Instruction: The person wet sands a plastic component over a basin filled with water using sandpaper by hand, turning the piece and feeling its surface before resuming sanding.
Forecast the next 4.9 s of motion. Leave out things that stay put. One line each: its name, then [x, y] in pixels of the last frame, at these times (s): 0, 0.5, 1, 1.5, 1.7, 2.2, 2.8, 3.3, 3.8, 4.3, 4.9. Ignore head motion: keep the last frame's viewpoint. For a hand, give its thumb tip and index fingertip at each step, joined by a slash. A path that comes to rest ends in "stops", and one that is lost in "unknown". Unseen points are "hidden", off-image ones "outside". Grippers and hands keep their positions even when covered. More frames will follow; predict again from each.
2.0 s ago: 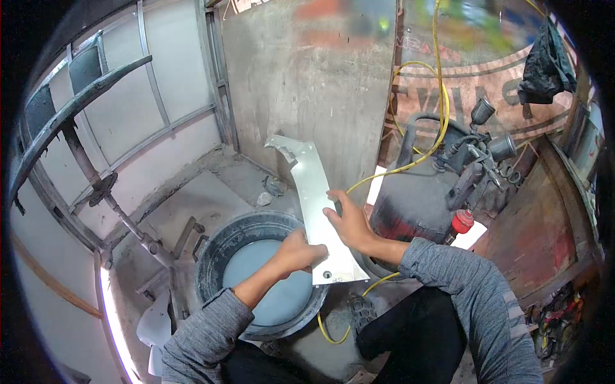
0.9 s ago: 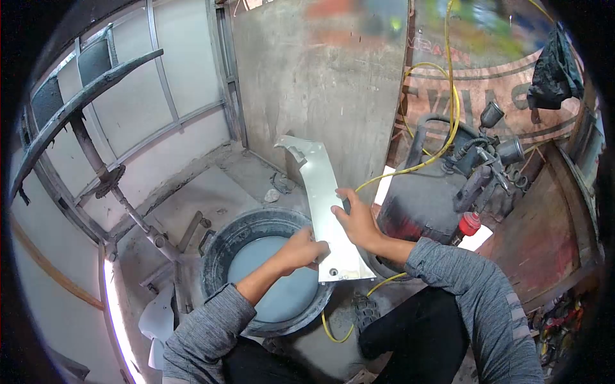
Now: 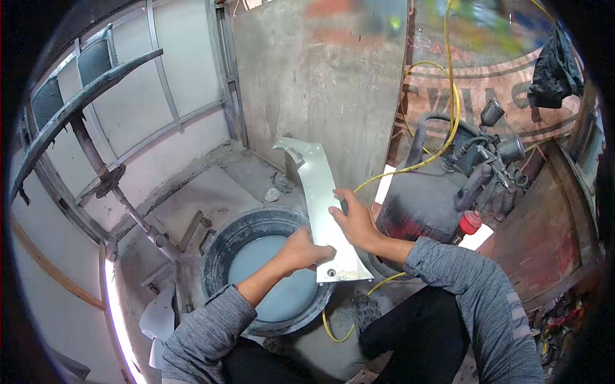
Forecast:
long white plastic panel: [323, 206] [320, 204] [320, 203] [320, 203] [319, 202] [320, 201] [320, 202] [318, 201] [301, 208] [289, 211] [283, 219]
small dark sandpaper piece: [344, 205] [343, 204] [343, 205] [344, 204] [342, 205] [343, 205] [343, 205] [340, 204] [323, 208] [311, 210] [305, 216]
left hand: [333, 251]/[328, 244] [331, 254]/[324, 241] [331, 255]/[321, 239] [332, 254]/[320, 239] [332, 253]/[319, 239] [331, 250]/[316, 237] [333, 252]/[318, 236] [332, 244]/[317, 233] [321, 252]/[303, 240] [303, 249]/[289, 244] [301, 257]/[290, 247]
right hand: [333, 210]/[338, 193] [331, 208]/[337, 191] [332, 208]/[337, 189] [332, 209]/[338, 189] [331, 208]/[336, 187] [331, 208]/[337, 188] [331, 210]/[337, 189] [329, 207]/[335, 187] [312, 211]/[318, 191] [300, 213]/[305, 195] [295, 220]/[300, 203]

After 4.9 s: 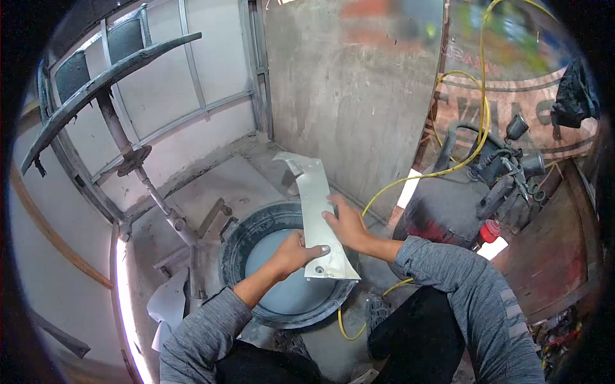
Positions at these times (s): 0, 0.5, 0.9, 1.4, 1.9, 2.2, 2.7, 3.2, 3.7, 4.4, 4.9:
long white plastic panel: [314, 211] [306, 225] [296, 230] [287, 231] [285, 229] [287, 224] [290, 226] [285, 222] [285, 225] [287, 217] [279, 224]
small dark sandpaper piece: [335, 210] [324, 223] [313, 235] [299, 245] [297, 250] hidden hidden hidden [284, 265] [281, 258] [278, 251]
left hand: [331, 250]/[318, 240] [315, 248]/[310, 252] [295, 251]/[289, 253] [286, 262]/[279, 256] [278, 258]/[264, 256] [277, 265]/[266, 255] [290, 296]/[278, 293] [281, 284]/[269, 273] [271, 278]/[275, 278] [286, 265]/[285, 267] [274, 258]/[274, 247]
right hand: [326, 213]/[331, 197] [316, 227]/[319, 221] [310, 245]/[304, 230] [306, 248]/[291, 239] [307, 251]/[300, 249] [301, 252]/[300, 249] [311, 277]/[312, 275] [318, 278]/[320, 275] [285, 264]/[286, 260] [286, 249]/[282, 248] [289, 253]/[277, 247]

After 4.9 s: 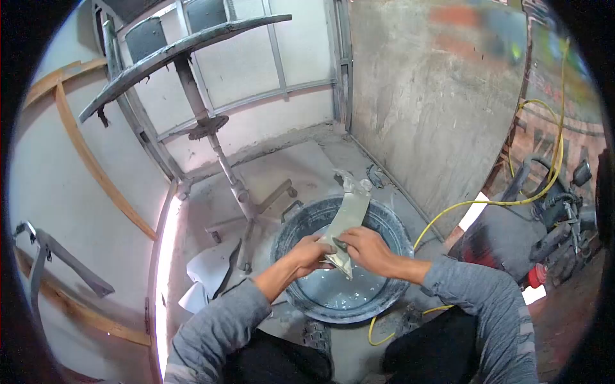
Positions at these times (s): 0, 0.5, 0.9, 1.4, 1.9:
small dark sandpaper piece: [340, 245] [338, 236] [346, 228] [344, 232] [344, 235]
right hand: [351, 249]/[341, 240] [351, 243]/[340, 227] [357, 250]/[342, 234] [356, 243]/[344, 227] [355, 249]/[344, 235]

